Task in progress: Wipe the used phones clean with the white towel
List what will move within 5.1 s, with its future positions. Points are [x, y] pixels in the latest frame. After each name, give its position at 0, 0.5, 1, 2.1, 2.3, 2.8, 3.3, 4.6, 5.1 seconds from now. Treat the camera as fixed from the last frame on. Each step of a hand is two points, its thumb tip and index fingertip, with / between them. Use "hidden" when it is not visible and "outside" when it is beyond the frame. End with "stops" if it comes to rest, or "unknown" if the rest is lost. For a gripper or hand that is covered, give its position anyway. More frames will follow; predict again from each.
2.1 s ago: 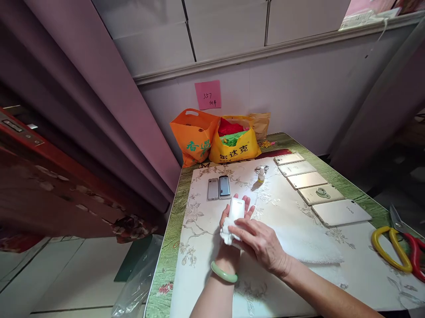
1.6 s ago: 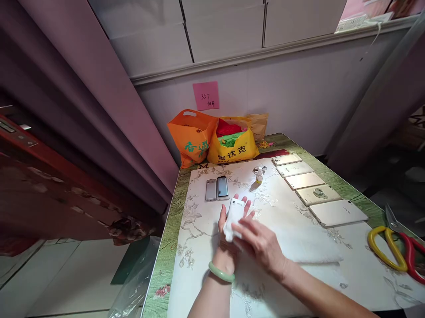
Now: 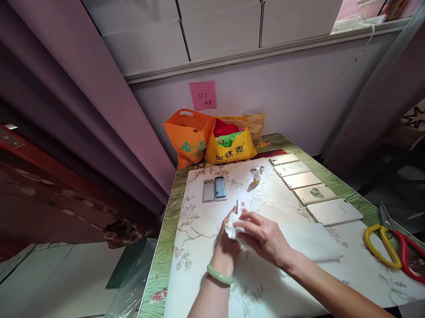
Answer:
small white keypad phone: [238, 215] [243, 230] [241, 229] [237, 223] [234, 214] [243, 211] [241, 215] hidden [229, 215]
white towel: [299, 241] [300, 239] [275, 253] [272, 249] [298, 243] [280, 254] [309, 246] [276, 253] [309, 247]
right hand: [240, 232]/[233, 225] [246, 213]/[242, 206] [247, 220]/[239, 213] [240, 213]/[237, 205] [245, 240]/[238, 231] [247, 220]/[242, 212] [248, 237]/[243, 229] [250, 215]/[244, 204] [258, 229]/[252, 223]

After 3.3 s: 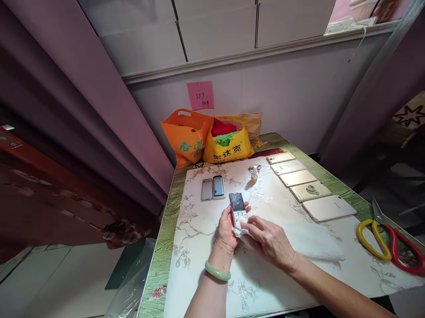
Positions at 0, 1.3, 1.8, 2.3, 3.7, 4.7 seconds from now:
small white keypad phone: [238, 213] hidden [226, 212] [239, 226] hidden [248, 226]
white towel: [302, 240] [271, 248] [303, 241] [296, 236] [299, 240] [279, 235]
right hand: [244, 233]/[239, 226] [246, 212]/[240, 201] [254, 226]/[248, 220] [244, 213]/[241, 206] [238, 232]/[234, 223] [247, 200]/[246, 200]

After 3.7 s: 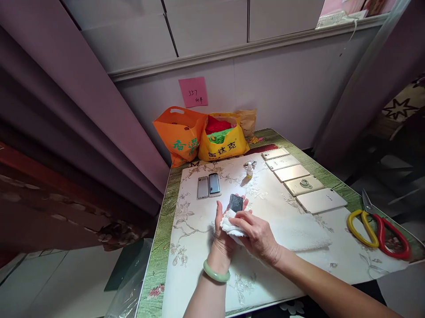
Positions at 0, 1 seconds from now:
white towel: [292, 234] [273, 230]
right hand: [234, 229]/[229, 220] [242, 197]/[241, 197]

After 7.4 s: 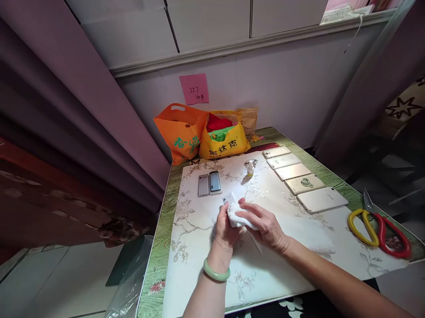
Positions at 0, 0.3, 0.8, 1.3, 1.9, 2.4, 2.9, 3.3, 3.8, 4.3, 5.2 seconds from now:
small white keypad phone: [230, 212] [235, 210] [234, 205] [230, 208] [233, 210] [243, 216] [238, 212] [238, 212] [240, 218] stops
right hand: [245, 223]/[236, 216] [242, 229]/[234, 224] [242, 222]/[237, 212] [248, 227]/[238, 221] [255, 210]/[252, 200] [248, 198]/[243, 193] [243, 213]/[237, 211] [245, 220]/[238, 218] [241, 198]/[235, 196] [239, 211]/[234, 210] [242, 202]/[236, 200]

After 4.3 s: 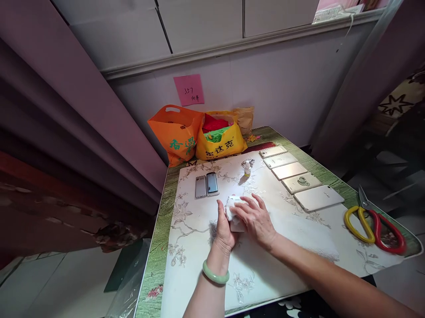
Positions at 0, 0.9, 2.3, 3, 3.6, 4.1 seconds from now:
small white keypad phone: [235, 217] [237, 219] [237, 219] [238, 217] [237, 218] [240, 226]
white towel: [292, 231] [290, 229] [291, 228] [270, 242] [266, 232] [271, 231]
left hand: [220, 200]/[236, 198] [219, 200]/[235, 196] [230, 203]/[231, 201] [231, 202]/[238, 203] [233, 201]/[237, 203] [241, 211]/[245, 216]
right hand: [236, 212]/[231, 211] [239, 203]/[233, 201] [243, 205]/[238, 200] [246, 200]/[239, 193] [245, 195]/[238, 190] [247, 197]/[240, 204]

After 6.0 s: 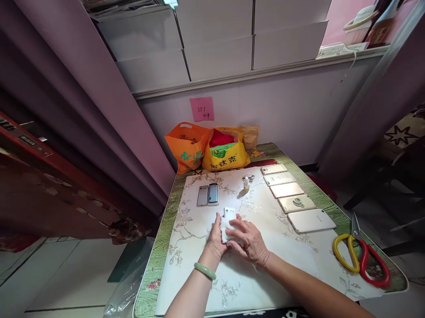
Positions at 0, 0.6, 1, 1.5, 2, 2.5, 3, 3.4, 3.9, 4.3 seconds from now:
white towel: [279, 249] [263, 252] [280, 248] [258, 254] [257, 249] [279, 246] [283, 245] [265, 254] [282, 243] [260, 259]
left hand: [222, 212]/[233, 214] [220, 209]/[232, 209] [216, 210]/[232, 210] [214, 210]/[230, 208] [214, 209]/[229, 209] [214, 211]/[232, 210] [214, 211]/[232, 211] [215, 211]/[230, 209] [222, 215]/[232, 213] [225, 217]/[227, 210]
right hand: [231, 240]/[227, 233] [233, 212]/[230, 211] [236, 237]/[231, 232] [235, 215]/[232, 212] [228, 212]/[226, 211] [228, 239]/[223, 236] [236, 233]/[232, 225] [230, 212]/[228, 208] [229, 236]/[224, 231] [232, 221]/[226, 214]

